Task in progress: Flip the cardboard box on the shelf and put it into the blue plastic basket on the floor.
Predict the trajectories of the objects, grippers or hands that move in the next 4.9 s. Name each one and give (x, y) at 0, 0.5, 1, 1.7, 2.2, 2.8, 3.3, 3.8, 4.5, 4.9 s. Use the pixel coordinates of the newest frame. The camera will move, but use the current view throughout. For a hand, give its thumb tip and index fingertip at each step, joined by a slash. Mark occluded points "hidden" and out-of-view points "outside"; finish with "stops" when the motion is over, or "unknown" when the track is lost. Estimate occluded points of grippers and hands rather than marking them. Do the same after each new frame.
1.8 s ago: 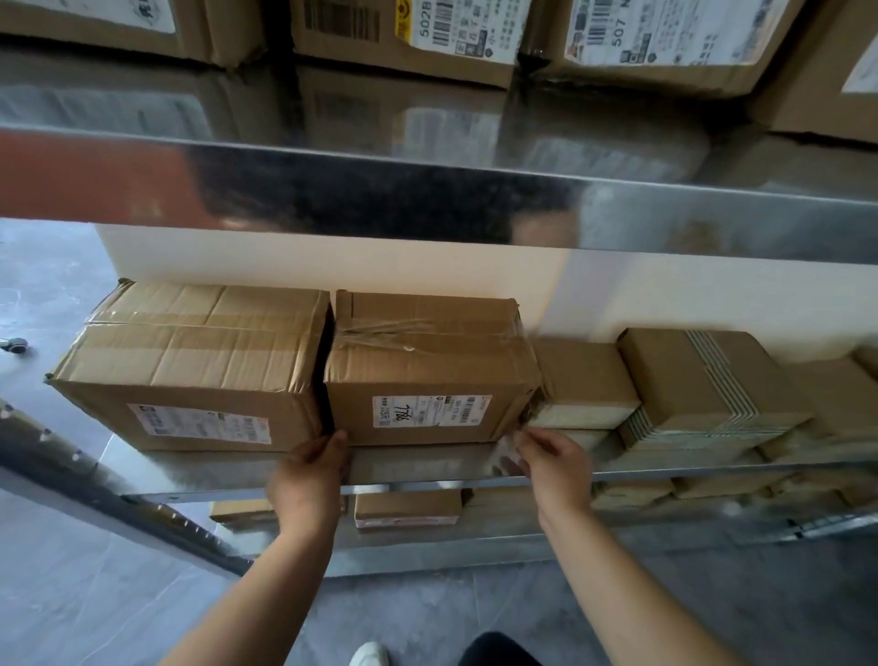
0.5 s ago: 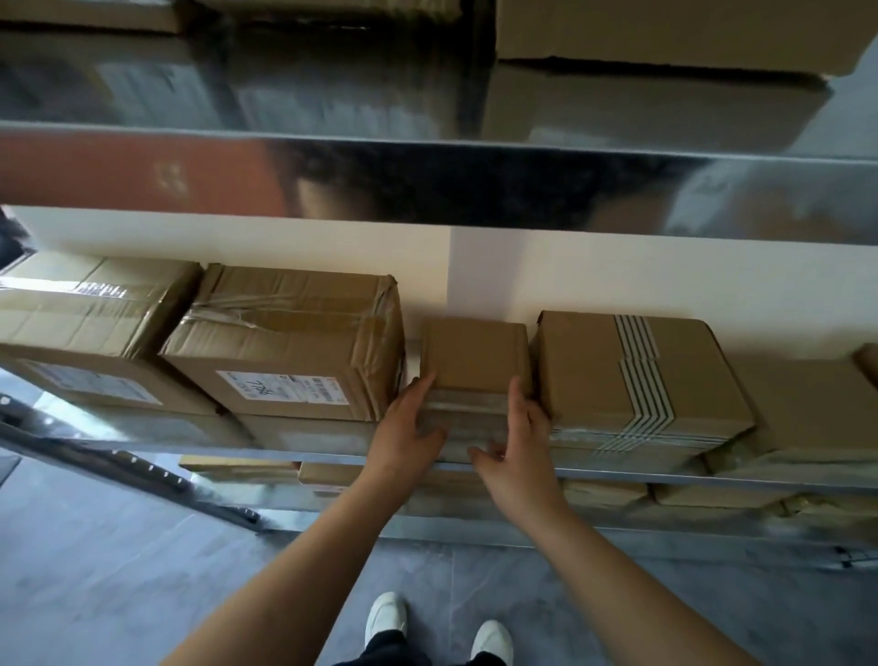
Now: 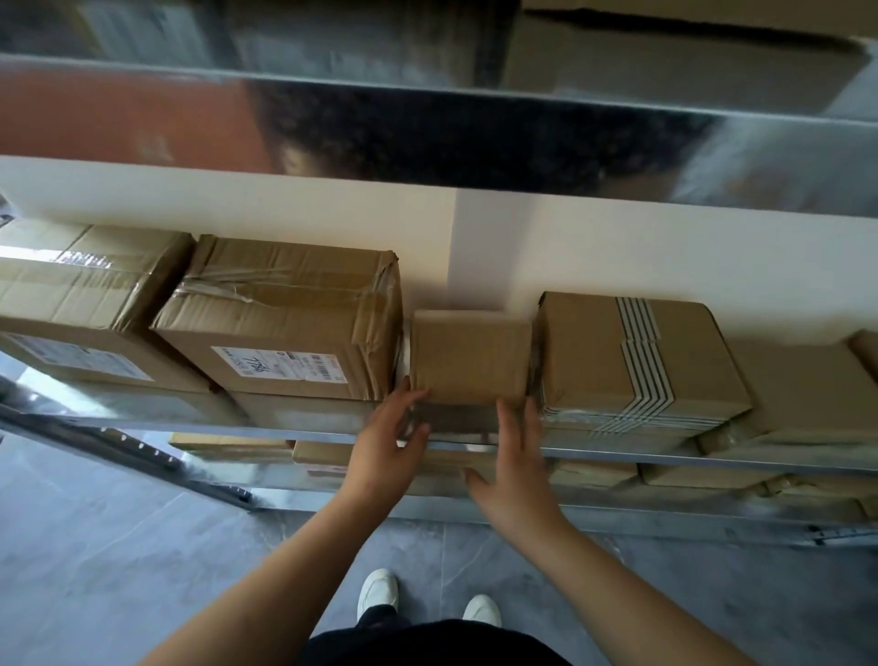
small cardboard box with pale tape: (469, 357) (465, 363) (467, 366) (468, 367) (470, 368) (470, 347) (464, 328) (461, 329) (462, 339) (462, 339)
left hand: (425, 428)/(428, 393) (428, 427)/(414, 391) (421, 414)/(418, 362) (403, 455)/(423, 415) (395, 440)/(421, 378) (418, 447)/(422, 374) (440, 420)/(417, 349) (451, 437)/(424, 351) (480, 487)/(495, 399) (589, 467)/(589, 367)
right hand: (463, 465)/(503, 393) (494, 429)/(506, 394) (498, 413)/(514, 365) (485, 465)/(504, 419) (497, 446)/(519, 383) (476, 440)/(500, 385) (459, 410)/(495, 361) (458, 415)/(492, 366) (591, 488)/(590, 424) (756, 465)/(769, 396)

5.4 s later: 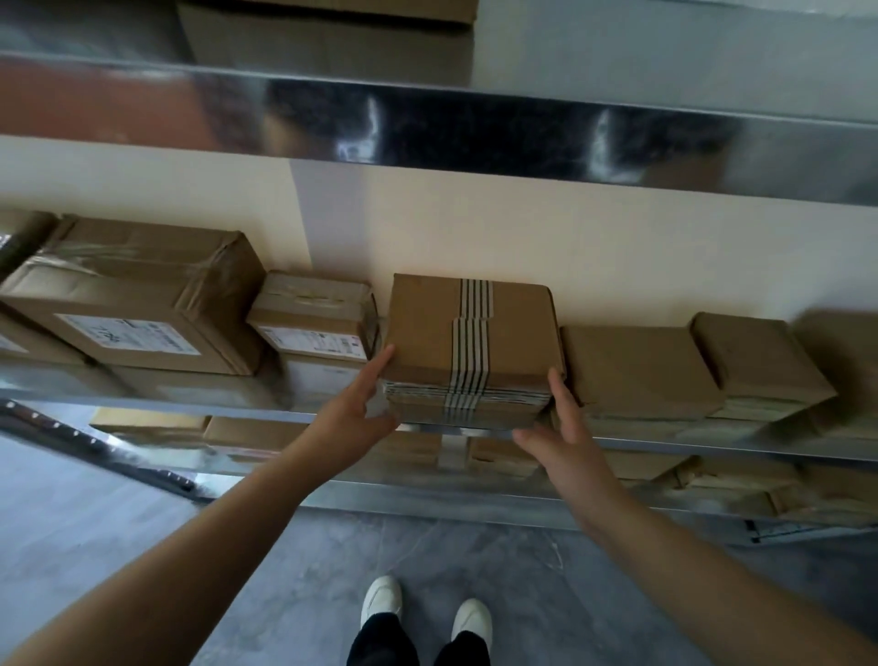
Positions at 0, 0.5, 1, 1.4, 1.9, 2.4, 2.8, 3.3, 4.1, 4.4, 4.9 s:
cardboard box with striped tape: (471, 343) (476, 343) (471, 356) (475, 343) (467, 347) (468, 350) (468, 366) (465, 344) (456, 341) (469, 324) (461, 316)
left hand: (401, 416)/(390, 342) (407, 421)/(395, 362) (397, 451)/(389, 401) (405, 445)/(392, 384) (384, 400)/(373, 337) (375, 427)/(388, 360) (361, 467)/(378, 397) (372, 453)/(380, 381) (372, 359)/(380, 364) (372, 385)/(380, 359) (373, 365)/(375, 355)
right hand: (512, 423)/(549, 360) (515, 426)/(548, 382) (517, 461)/(546, 418) (503, 455)/(525, 422) (534, 410)/(553, 378) (531, 424)/(543, 379) (519, 474)/(535, 417) (505, 453)/(527, 402) (531, 393)/(538, 364) (541, 415)/(541, 390) (501, 411)/(513, 386)

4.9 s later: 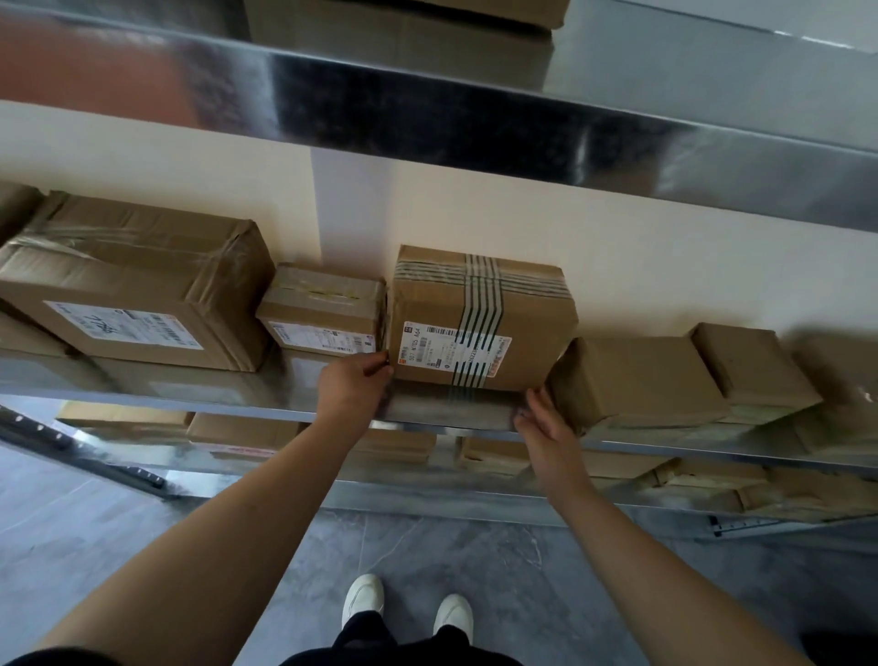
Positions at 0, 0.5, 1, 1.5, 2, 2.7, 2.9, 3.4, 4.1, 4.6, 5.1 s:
cardboard box with striped tape: (479, 319) (456, 325) stops
cardboard box with two handwritten characters on label: (641, 383) (641, 383) (641, 383) (628, 379) (627, 375) (639, 379) (644, 377) (630, 383) (659, 391) (667, 383) (652, 406)
left hand: (386, 364)/(387, 354) (390, 375)/(388, 383) (584, 395)/(579, 396) (584, 381)/(564, 385) (577, 417)/(556, 385) (587, 373)/(576, 374) (587, 393)/(586, 379) (583, 421)/(587, 410) (626, 384)/(619, 349) (662, 408)/(613, 331) (649, 444)/(604, 380)
right hand: (514, 414)/(524, 389) (519, 425)/(513, 409) (699, 442)/(722, 425) (699, 399)/(691, 410) (676, 428)/(683, 424) (714, 388)/(700, 407) (707, 413)/(704, 409) (693, 430)/(684, 430) (692, 449)/(707, 419) (686, 451)/(701, 412) (680, 450)/(691, 405)

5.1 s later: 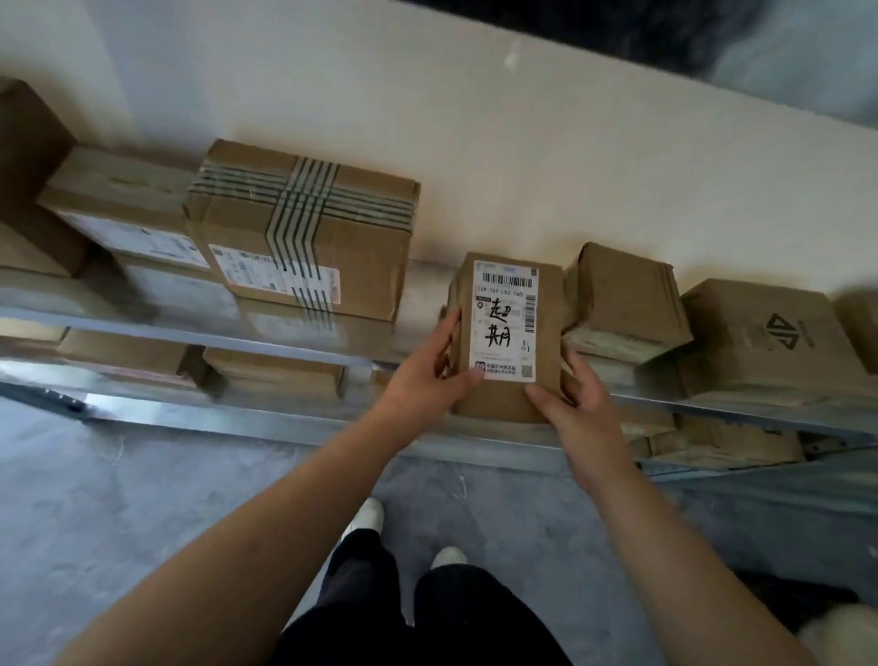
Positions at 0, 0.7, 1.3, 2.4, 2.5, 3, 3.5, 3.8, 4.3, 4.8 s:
cardboard box with two handwritten characters on label: (506, 338) outside outside hidden hidden outside outside outside outside outside
left hand: (486, 375)/(458, 306) outside/(454, 634) outside unknown
right hand: (523, 385)/(550, 338) outside/(563, 621) outside outside outside outside outside outside outside outside

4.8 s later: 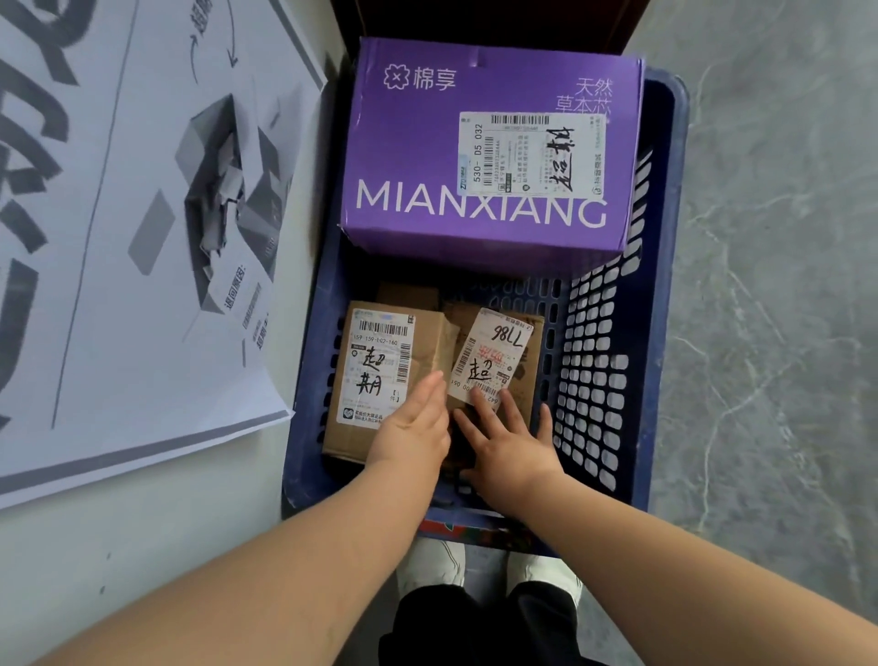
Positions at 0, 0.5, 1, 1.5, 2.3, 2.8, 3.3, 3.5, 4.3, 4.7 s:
cardboard box with two handwritten characters on label: (387, 382) (383, 383) (381, 382) (386, 377) (503, 485) hidden hidden hidden hidden hidden
left hand: (428, 456)/(451, 407) (434, 459)/(454, 422) (433, 450)/(452, 422) (437, 465)/(453, 420) (780, 550)/(705, 355) unknown
right hand: (460, 465)/(456, 403) (467, 473)/(463, 407) (480, 475)/(474, 411) (490, 470)/(479, 413) (803, 578)/outside unknown

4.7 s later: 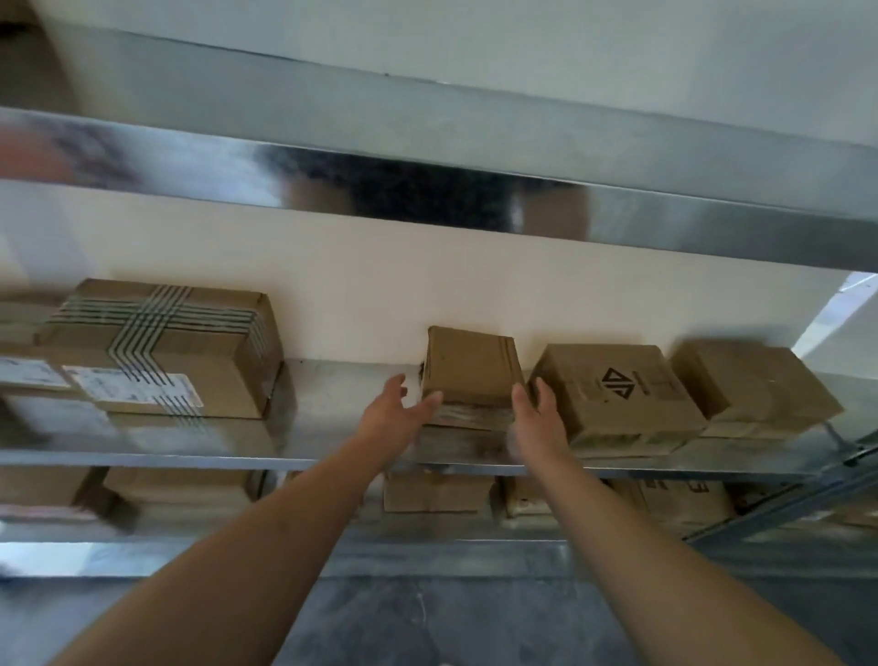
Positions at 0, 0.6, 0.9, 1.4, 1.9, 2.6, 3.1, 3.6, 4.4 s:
small cardboard box with yellowish tape and one handwritten character: (471, 376) (444, 385) (445, 381) (442, 377) (440, 379) (430, 386) (415, 422) outside outside
left hand: (438, 387)/(403, 373) (401, 425)/(394, 397) (395, 387)/(379, 368) (405, 415)/(394, 359) (405, 383)/(397, 379) (406, 399)/(391, 362) (378, 432)/(364, 395) outside/(340, 655) unknown
right hand: (515, 383)/(532, 379) (483, 426)/(489, 418) (510, 406)/(505, 385) (482, 405)/(493, 375) (482, 397)/(482, 397) (442, 420)/(467, 391) (443, 445)/(448, 413) outside/(434, 649) outside

